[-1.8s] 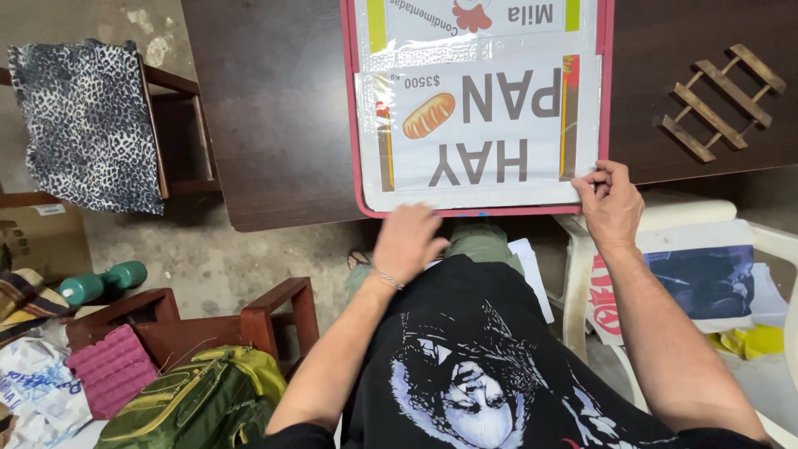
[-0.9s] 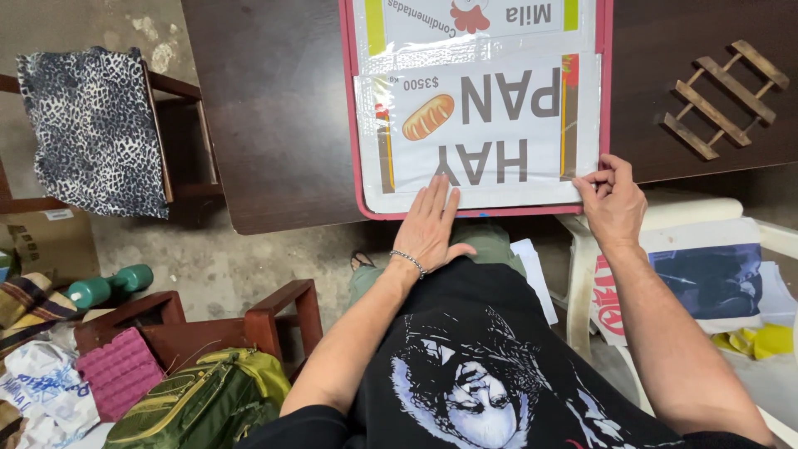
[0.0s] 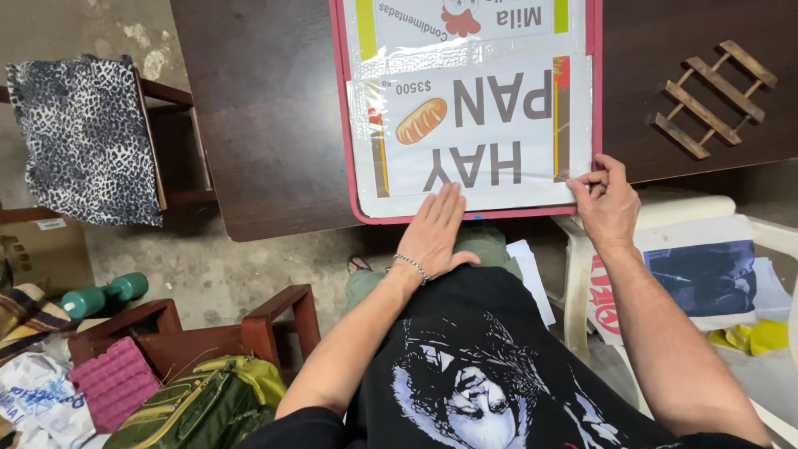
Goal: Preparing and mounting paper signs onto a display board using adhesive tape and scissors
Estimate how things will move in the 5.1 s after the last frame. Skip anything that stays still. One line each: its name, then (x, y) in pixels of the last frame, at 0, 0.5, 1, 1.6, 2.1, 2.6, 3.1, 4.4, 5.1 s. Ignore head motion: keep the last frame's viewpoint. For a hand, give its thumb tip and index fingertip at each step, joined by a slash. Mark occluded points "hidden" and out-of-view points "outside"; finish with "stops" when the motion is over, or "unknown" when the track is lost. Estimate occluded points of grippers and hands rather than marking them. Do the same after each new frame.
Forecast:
left hand: (482, 267)/(463, 197) (515, 258)/(502, 184) (559, 251)/(547, 174) (592, 247)/(577, 164) (543, 251)/(523, 170) (442, 236)/(387, 176) (442, 246)/(402, 185) (442, 238)/(390, 196) (453, 241)/(406, 192)
right hand: (570, 183)/(597, 156) (569, 184)/(598, 155) (574, 185)/(604, 157) (601, 186)/(635, 167) (588, 197)/(616, 180) (572, 198)/(591, 179) (515, 232)/(538, 174) (561, 167)/(595, 129) (557, 168)/(591, 130)

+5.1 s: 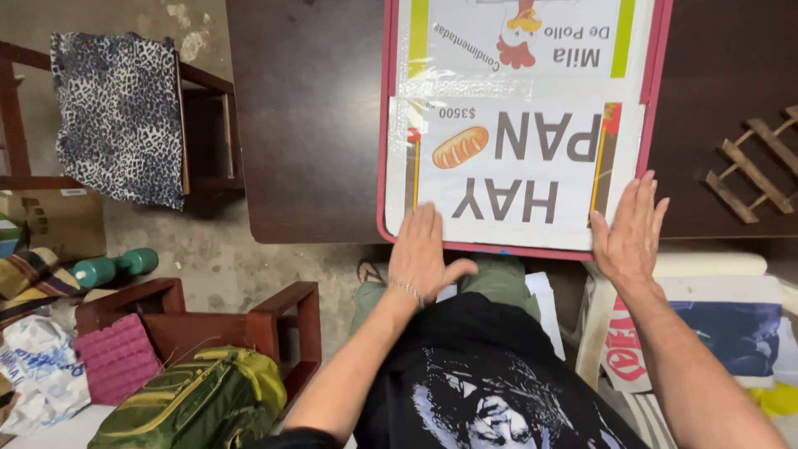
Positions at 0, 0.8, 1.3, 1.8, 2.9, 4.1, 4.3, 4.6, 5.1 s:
left hand: (480, 276)/(436, 217) (519, 290)/(482, 224) (545, 289)/(514, 225) (576, 296)/(547, 227) (626, 303)/(608, 225) (482, 252)/(478, 204) (443, 239)/(423, 197) (477, 264)/(480, 227) (452, 254)/(451, 226)
right hand: (595, 215)/(636, 181) (591, 217)/(631, 181) (591, 215)/(631, 180) (609, 218)/(640, 183) (633, 224)/(658, 192) (521, 247)/(522, 212) (559, 244)/(570, 207) (520, 265)/(520, 230) (527, 263)/(528, 229)

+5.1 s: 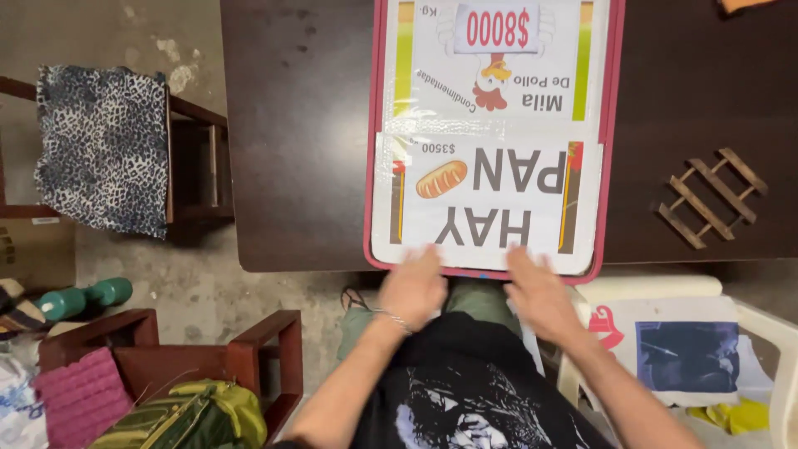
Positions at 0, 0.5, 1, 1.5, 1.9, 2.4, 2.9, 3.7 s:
left hand: (438, 275)/(437, 248) (427, 256)/(417, 218) (430, 253)/(422, 214) (474, 293)/(462, 238) (409, 274)/(372, 223) (419, 272)/(388, 231) (418, 267)/(387, 226) (410, 271)/(382, 232)
right hand: (509, 282)/(509, 250) (516, 266)/(529, 230) (520, 261)/(533, 225) (482, 288)/(496, 242) (556, 296)/(607, 242) (594, 274)/(635, 223) (591, 270)/(626, 224) (593, 280)/(617, 229)

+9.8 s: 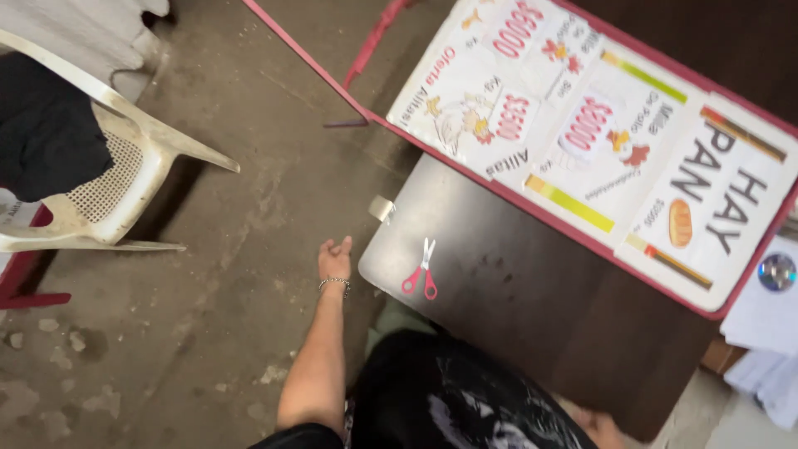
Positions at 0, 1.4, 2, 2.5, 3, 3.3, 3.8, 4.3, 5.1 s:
pink-handled scissors: (423, 271) hidden hidden (204, 329) (222, 302) (245, 294) (300, 270) (360, 256) (366, 253)
roll of clear tape: (382, 210) (382, 210) (380, 212) (368, 209) (354, 201) stops
left hand: (350, 239)/(332, 243) (361, 213)/(365, 205) (371, 221)/(391, 211) (374, 218)/(388, 214) (368, 216)/(367, 214) (364, 210)/(364, 212) (368, 213)/(366, 211) (369, 215)/(367, 215) (369, 219)/(368, 216)

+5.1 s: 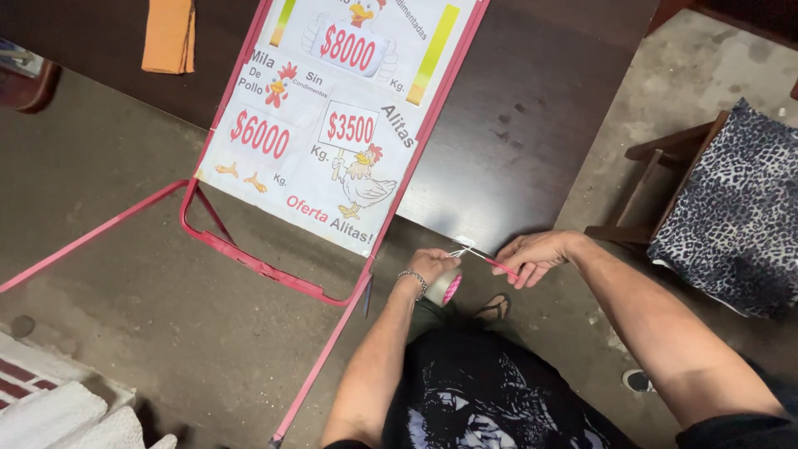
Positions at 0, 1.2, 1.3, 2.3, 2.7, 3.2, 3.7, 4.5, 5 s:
pink-handled scissors: (491, 261) (485, 320) (516, 321) (548, 334) (557, 353) (563, 336) (553, 330) (525, 287) (516, 283)
roll of clear tape: (444, 286) (431, 334) (422, 334) (472, 294) (474, 288) (474, 287) (470, 292) (477, 296) (477, 296)
left hand: (459, 261)/(454, 262) (452, 316)/(448, 311) (439, 322)/(438, 319) (485, 270)/(480, 271) (485, 259)/(477, 266) (498, 262)/(477, 269) (491, 279)/(479, 268) (497, 279)/(491, 274) (496, 276)/(490, 274)
right hand: (493, 273)/(494, 270) (492, 335)/(489, 326) (523, 346)/(520, 329) (543, 350)/(538, 335) (552, 368)/(547, 352) (559, 352)/(554, 334) (553, 342)/(545, 326) (526, 300)/(530, 297) (515, 293)/(516, 291)

